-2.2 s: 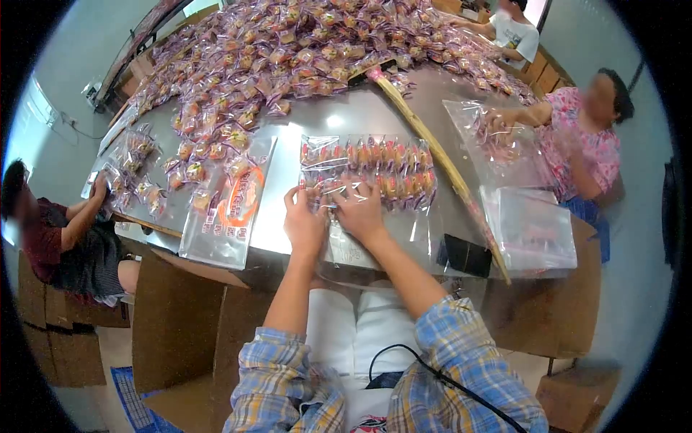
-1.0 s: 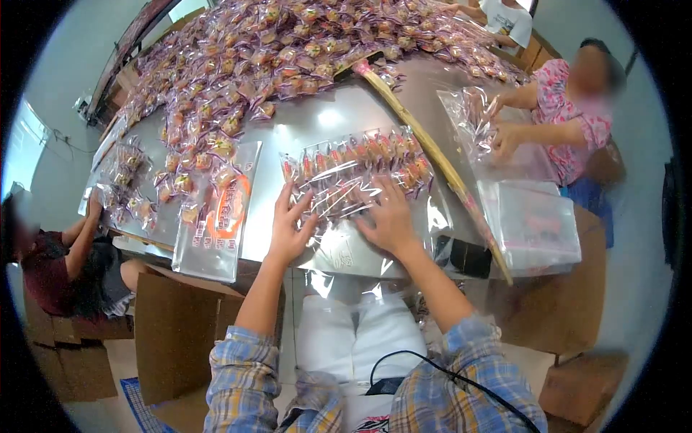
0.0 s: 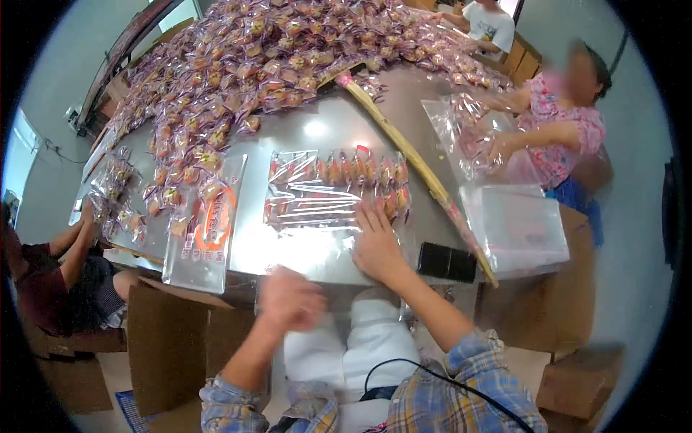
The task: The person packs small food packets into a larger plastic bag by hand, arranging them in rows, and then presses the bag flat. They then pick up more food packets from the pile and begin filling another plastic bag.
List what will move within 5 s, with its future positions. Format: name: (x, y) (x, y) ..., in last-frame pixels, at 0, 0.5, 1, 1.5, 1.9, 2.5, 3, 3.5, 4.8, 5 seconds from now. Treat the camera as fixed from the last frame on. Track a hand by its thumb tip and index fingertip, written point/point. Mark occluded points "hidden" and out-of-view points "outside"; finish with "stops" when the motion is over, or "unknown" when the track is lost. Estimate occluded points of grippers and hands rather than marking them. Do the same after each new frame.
wooden-handled rake: (416, 160) (416, 160) (416, 160) (416, 160) (416, 160) (416, 160) (416, 160) (404, 142) (350, 58) (347, 49)
left hand: (317, 296)/(313, 294) (371, 227)/(380, 199) (387, 235)/(393, 210) (386, 254)/(383, 236) (248, 232)/(240, 222) (254, 230)/(248, 221) stops
right hand: (355, 249)/(353, 216) (358, 299)/(369, 265) (360, 302)/(369, 272) (369, 302)/(367, 272) (352, 296)/(345, 286) (276, 199)/(272, 168) (329, 135)/(334, 117) (405, 156)/(415, 148) (330, 45)/(341, 41) (329, 37)/(334, 32)

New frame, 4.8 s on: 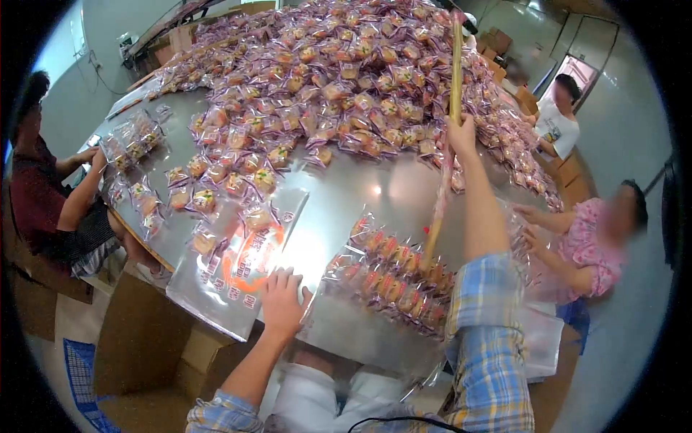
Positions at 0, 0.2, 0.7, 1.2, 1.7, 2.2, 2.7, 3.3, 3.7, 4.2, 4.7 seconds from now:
wooden-handled rake: (453, 135) (449, 120) (455, 133) (483, 204) (494, 211) (431, 111) (451, 176) (476, 224) (488, 207) (472, 218) (472, 218)
right hand: (445, 115)/(453, 114) (440, 101)/(444, 98) (443, 131)/(451, 108) (479, 220)/(478, 192) (495, 241)/(502, 207) (419, 111)/(423, 91) (452, 197)/(445, 160) (475, 261)/(488, 226) (482, 216)/(492, 197) (431, 187)/(455, 163) (397, 198)/(410, 170)

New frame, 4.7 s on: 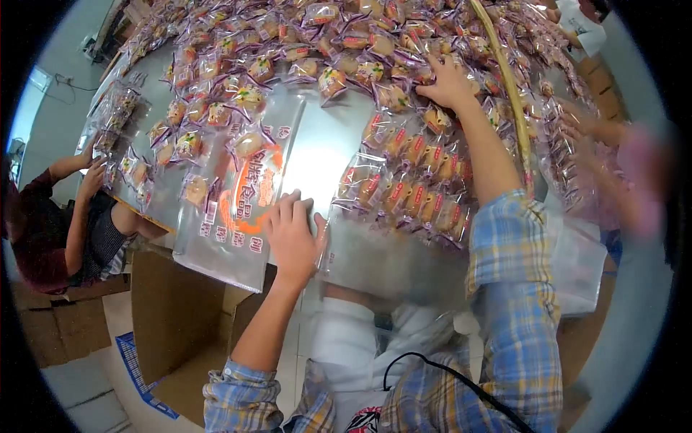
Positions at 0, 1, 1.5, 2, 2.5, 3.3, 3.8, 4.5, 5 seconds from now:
purple-edged cake packet: hidden hidden (418, 292) (344, 355) (379, 314) (439, 292) (404, 296) (383, 300) (369, 284)
handful of cake packets: hidden (535, 114) (459, 244) (465, 357) (426, 374) (457, 359) (446, 358) (438, 313) (431, 290)
left hand: (314, 217)/(307, 204) (307, 214)/(303, 207) (448, 310)/(409, 252) (360, 361)/(333, 334) (391, 320)/(378, 295) (441, 273)/(444, 266) (418, 298)/(407, 270) (409, 310)/(368, 263) (375, 298)/(359, 278)
right hand: (418, 89)/(428, 55) (544, 94)/(553, 88) (483, 222)/(494, 191) (490, 341)/(487, 316) (435, 367)/(422, 341) (469, 351)/(464, 322) (434, 373)/(450, 346) (432, 312)/(456, 280) (429, 280)/(462, 260)

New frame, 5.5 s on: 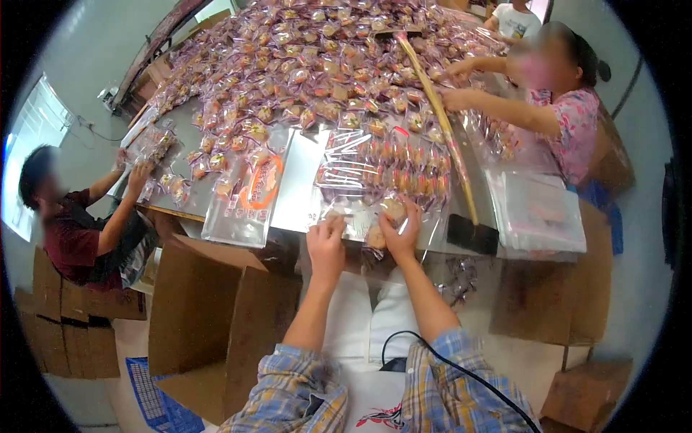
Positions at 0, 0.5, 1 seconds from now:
left hand: (335, 236)/(343, 217) (347, 228)/(329, 221) (332, 223)/(319, 219)

